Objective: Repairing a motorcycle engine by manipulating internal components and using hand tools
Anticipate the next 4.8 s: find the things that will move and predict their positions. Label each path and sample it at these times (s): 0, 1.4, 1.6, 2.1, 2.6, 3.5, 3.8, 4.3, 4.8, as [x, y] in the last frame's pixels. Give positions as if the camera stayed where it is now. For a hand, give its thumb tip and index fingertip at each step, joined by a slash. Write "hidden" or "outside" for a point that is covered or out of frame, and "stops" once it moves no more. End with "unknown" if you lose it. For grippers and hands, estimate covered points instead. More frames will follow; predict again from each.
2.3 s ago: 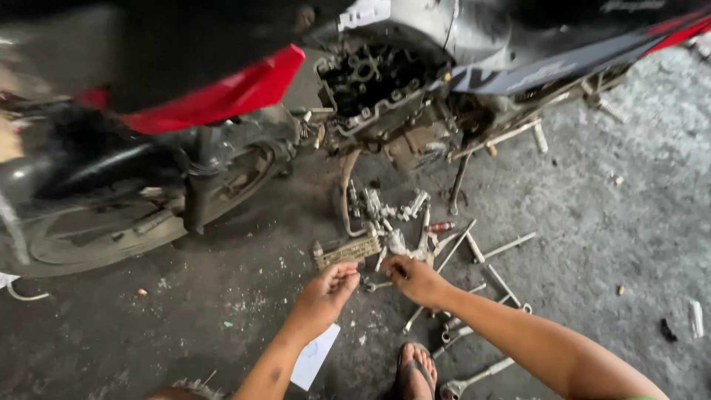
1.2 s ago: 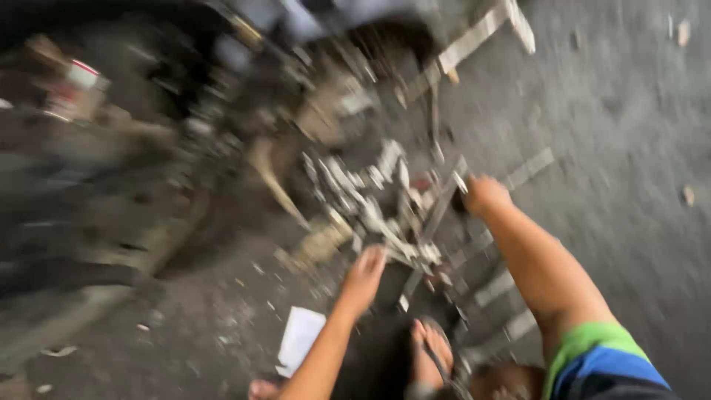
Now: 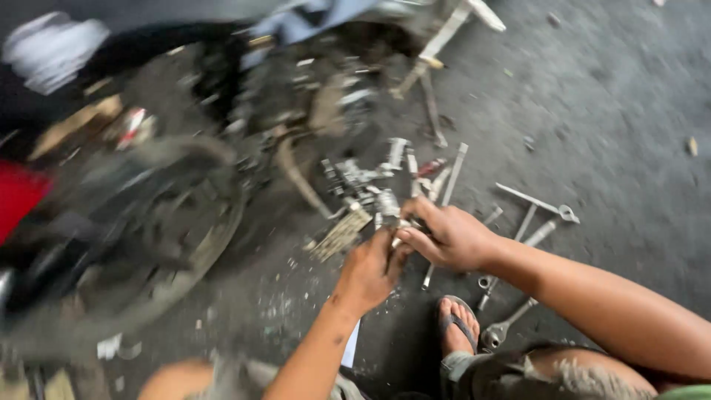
sliding T-handle wrench bar: hidden hidden [364, 315] [345, 320] stops
deep steel socket: [399, 237] [157, 189] [163, 178] hidden hidden hidden hidden hidden [187, 117]
left hand: [405, 250]/[399, 233] [122, 211]/[120, 183] [138, 195]/[128, 180] [147, 139]/[169, 151] [168, 134]/[162, 141] [165, 147]/[145, 119] [166, 137]/[167, 134] [163, 142]/[142, 115] [165, 134]/[140, 118]
right hand: [406, 231]/[404, 215] [297, 330]/[311, 313] [323, 306]/[325, 291] [215, 193]/[220, 178] [209, 176]/[205, 165] [282, 210]/[280, 197] [275, 213]/[269, 204] [267, 221]/[261, 210] [261, 221]/[254, 210]

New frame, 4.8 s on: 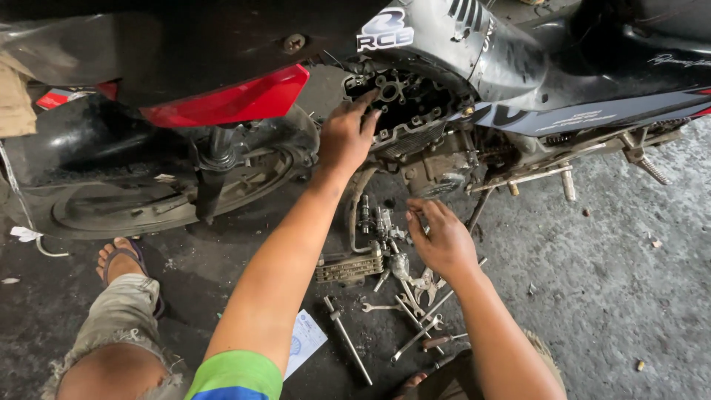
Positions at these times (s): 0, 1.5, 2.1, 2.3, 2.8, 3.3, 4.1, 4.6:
left hand: [377, 114]/[372, 95] [377, 114]/[375, 99] [372, 125]/[374, 123] [378, 113]/[372, 88] [372, 122]/[375, 88] [384, 110]/[375, 98] [382, 110]/[371, 106] [378, 112]/[369, 109]
right hand: [410, 216]/[409, 206] [406, 169]/[416, 145] [427, 176]/[432, 158] [428, 181]/[431, 164] [432, 183]/[433, 166] [427, 188]/[432, 173] stops

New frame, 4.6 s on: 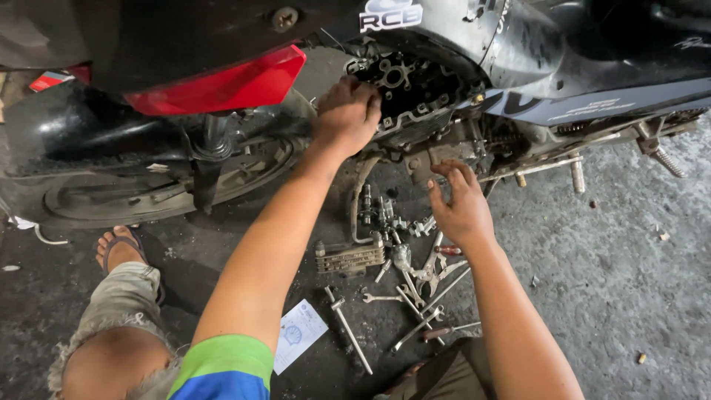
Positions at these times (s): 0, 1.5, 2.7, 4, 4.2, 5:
deep steel socket: hidden [376, 100] hidden hidden hidden [412, 80]
left hand: [379, 98]/[370, 95] [384, 108]/[377, 100] [378, 102]/[357, 100] [438, 84]/[427, 68] [436, 87]/[414, 86] [436, 87]/[416, 82]
right hand: [432, 185]/[435, 169] [423, 185]/[422, 170] [416, 187]/[418, 174] [431, 182]/[434, 168] [432, 182]/[433, 167] [444, 168]/[454, 147]

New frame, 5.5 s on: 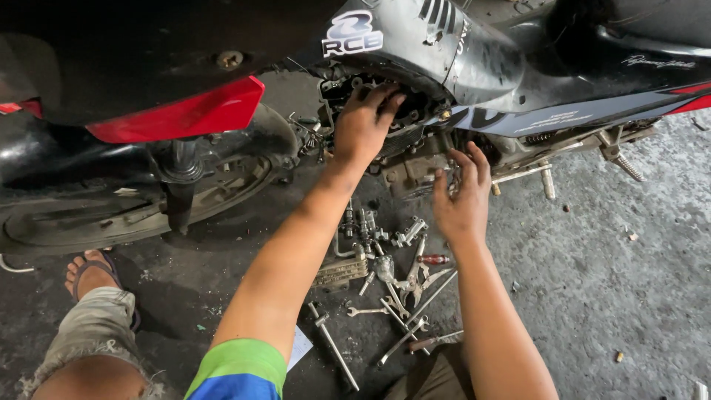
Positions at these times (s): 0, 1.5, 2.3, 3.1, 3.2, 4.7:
left hand: [402, 100]/[393, 85] [407, 108]/[398, 95] [403, 99]/[392, 93] [396, 115]/[395, 107] [400, 107]/[390, 97] [391, 106]/[397, 82]
right hand: [439, 173]/[452, 154] [457, 176]/[464, 163] [462, 179]/[465, 168] [443, 183]/[448, 170] [444, 183]/[448, 170] [479, 177]/[490, 155]

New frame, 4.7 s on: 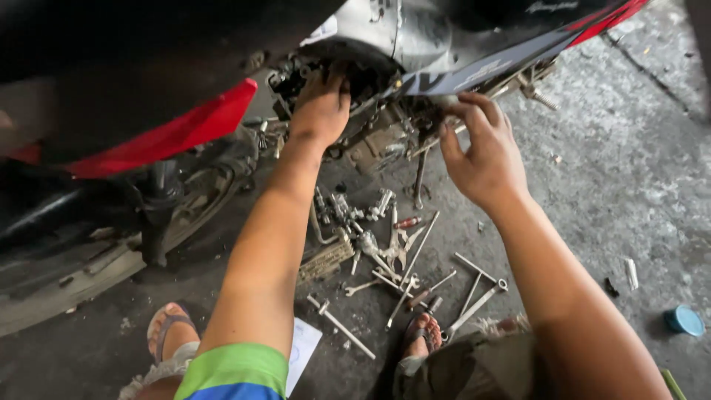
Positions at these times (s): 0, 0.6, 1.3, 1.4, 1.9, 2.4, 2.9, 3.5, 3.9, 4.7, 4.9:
left hand: [344, 87]/[343, 64] [342, 78]/[343, 77] [340, 94]/[345, 96] [345, 83]/[340, 70] [349, 81]/[344, 68] [355, 84]/[349, 73] [349, 96]/[353, 84] [352, 86]/[350, 63] [335, 69]/[332, 70] [302, 116]/[298, 109] [297, 126]/[294, 118]
right hand: [446, 131]/[450, 110] [399, 92]/[405, 51] [408, 103]/[407, 49] [408, 105]/[406, 50] [408, 106]/[407, 51] [408, 106]/[407, 49] [406, 106]/[407, 49] [407, 106]/[408, 48] [403, 107]/[404, 48] stops

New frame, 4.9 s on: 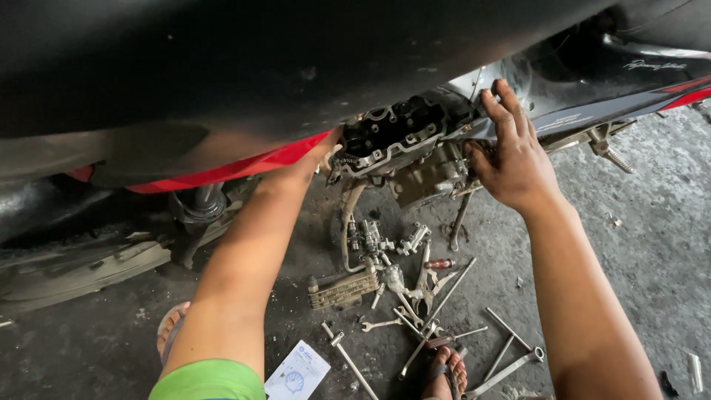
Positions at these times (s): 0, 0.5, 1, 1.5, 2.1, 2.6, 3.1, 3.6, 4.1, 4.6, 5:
left hand: [348, 155]/[346, 145] [344, 169]/[343, 155] [340, 169]/[341, 153] [337, 173]/[340, 156] [333, 173]/[339, 155] [331, 169]/[340, 151] [353, 113]/[366, 96] [326, 119]/[341, 103] [347, 100]/[343, 104] [353, 109]/[342, 136] [340, 121]/[338, 114]

